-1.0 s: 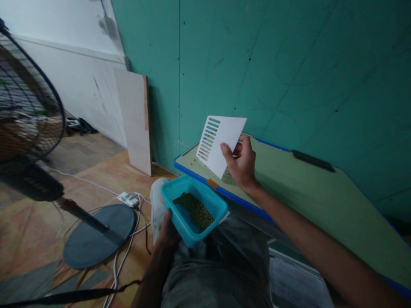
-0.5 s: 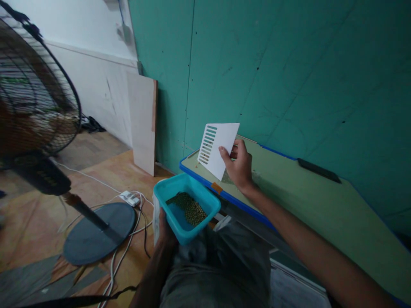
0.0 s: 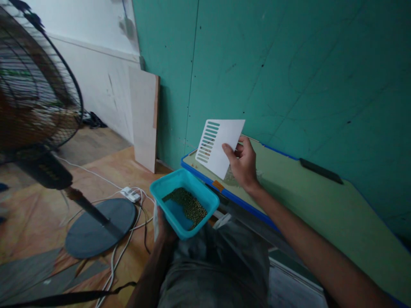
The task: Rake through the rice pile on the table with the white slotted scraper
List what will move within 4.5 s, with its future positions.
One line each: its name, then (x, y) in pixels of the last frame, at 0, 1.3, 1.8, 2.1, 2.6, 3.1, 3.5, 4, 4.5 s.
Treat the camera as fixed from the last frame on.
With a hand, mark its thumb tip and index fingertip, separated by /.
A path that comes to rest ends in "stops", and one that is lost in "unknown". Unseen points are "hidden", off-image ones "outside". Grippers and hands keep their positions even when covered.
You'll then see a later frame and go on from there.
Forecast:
white slotted scraper: (218, 146) (262, 142) (267, 143) (264, 147) (255, 155) (247, 152) (243, 150) (241, 147) (249, 150)
left hand: (158, 200)/(171, 195) (164, 197)/(175, 194) (167, 196)/(177, 193) unknown
right hand: (223, 145)/(230, 142) (272, 138)/(272, 145) (275, 145)/(277, 147) (276, 142)/(277, 139) (265, 148)/(265, 146) (257, 146)/(256, 144) (255, 144)/(254, 141) (254, 140)/(253, 137) (262, 145)/(261, 142)

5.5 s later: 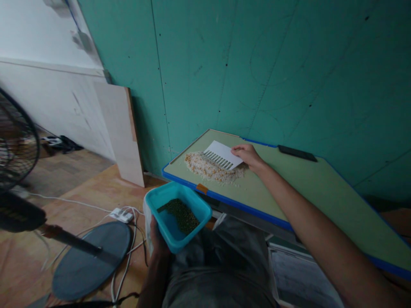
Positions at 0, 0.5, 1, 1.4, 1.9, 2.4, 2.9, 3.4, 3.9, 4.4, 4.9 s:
white slotted scraper: (223, 156) (222, 154) (220, 146) (230, 148) (222, 152) (220, 154) (219, 156) (218, 157) (219, 153) stops
right hand: (231, 152)/(230, 151) (231, 150)/(231, 150) (231, 141)/(230, 139) (241, 141)/(238, 138) (232, 145)/(230, 143) (228, 150)/(227, 149) (227, 153)/(227, 152) (227, 153)/(227, 152) (229, 151)/(228, 150) stops

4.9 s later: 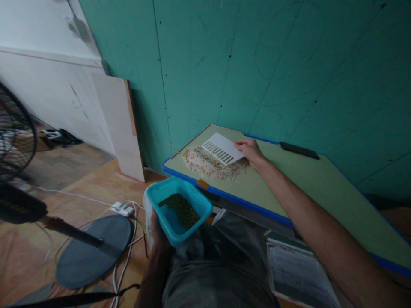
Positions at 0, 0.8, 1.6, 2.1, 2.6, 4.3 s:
white slotted scraper: (222, 149) (223, 149) (224, 149) (225, 149) (224, 148) (160, 205)
right hand: (233, 145)/(232, 145) (235, 145)/(232, 145) (236, 144)/(233, 144) (236, 144)/(233, 144) (236, 144)/(233, 144) (190, 212)/(172, 202)

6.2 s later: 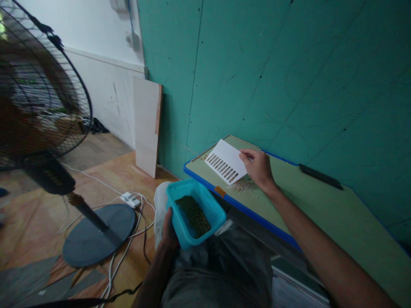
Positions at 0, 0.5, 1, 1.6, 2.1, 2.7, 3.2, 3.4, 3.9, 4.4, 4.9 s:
white slotted scraper: (226, 162) (233, 161) (232, 156) (209, 151) (212, 153) (220, 156) (223, 159) (224, 161) (224, 162) (226, 160) (228, 159)
right hand: (241, 154)/(237, 152) (247, 155)/(244, 153) (247, 150)/(244, 148) (224, 148)/(217, 141) (221, 152)/(220, 144) (230, 156)/(230, 151) (232, 160)/(233, 157) (233, 161)/(233, 159) (232, 162)/(231, 161) (236, 159)/(234, 155) (238, 158)/(236, 154)

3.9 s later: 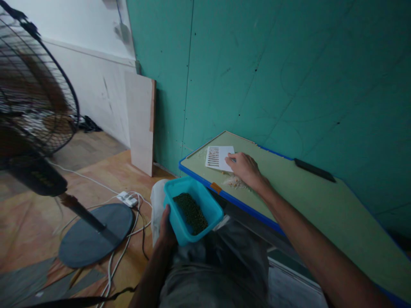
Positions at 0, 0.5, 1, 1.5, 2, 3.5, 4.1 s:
white slotted scraper: (220, 158) (222, 156) (224, 156) (225, 158) (226, 156) (228, 154) (220, 154)
right hand: (228, 158)/(227, 158) (232, 155)/(230, 151) (234, 155)/(232, 150) (234, 157)/(231, 154) (235, 154)/(233, 151) (236, 152)/(235, 149) (231, 152)/(228, 148)

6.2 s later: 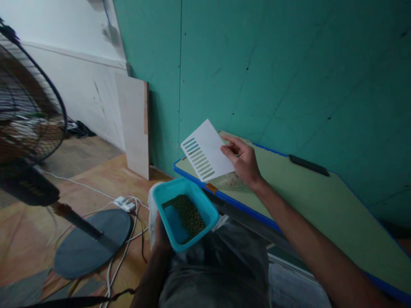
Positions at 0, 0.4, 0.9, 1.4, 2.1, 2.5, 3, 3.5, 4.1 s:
white slotted scraper: (207, 151) (245, 138) (251, 143) (254, 142) (291, 137) (294, 148) (272, 144) (261, 141) (246, 137)
right hand: (222, 148)/(220, 138) (248, 144)/(251, 141) (263, 139)/(261, 138) (272, 144)/(269, 143) (291, 143)/(287, 141) (296, 157)/(294, 155) (275, 152)/(273, 152) (265, 149)/(264, 149) (249, 140)/(251, 139)

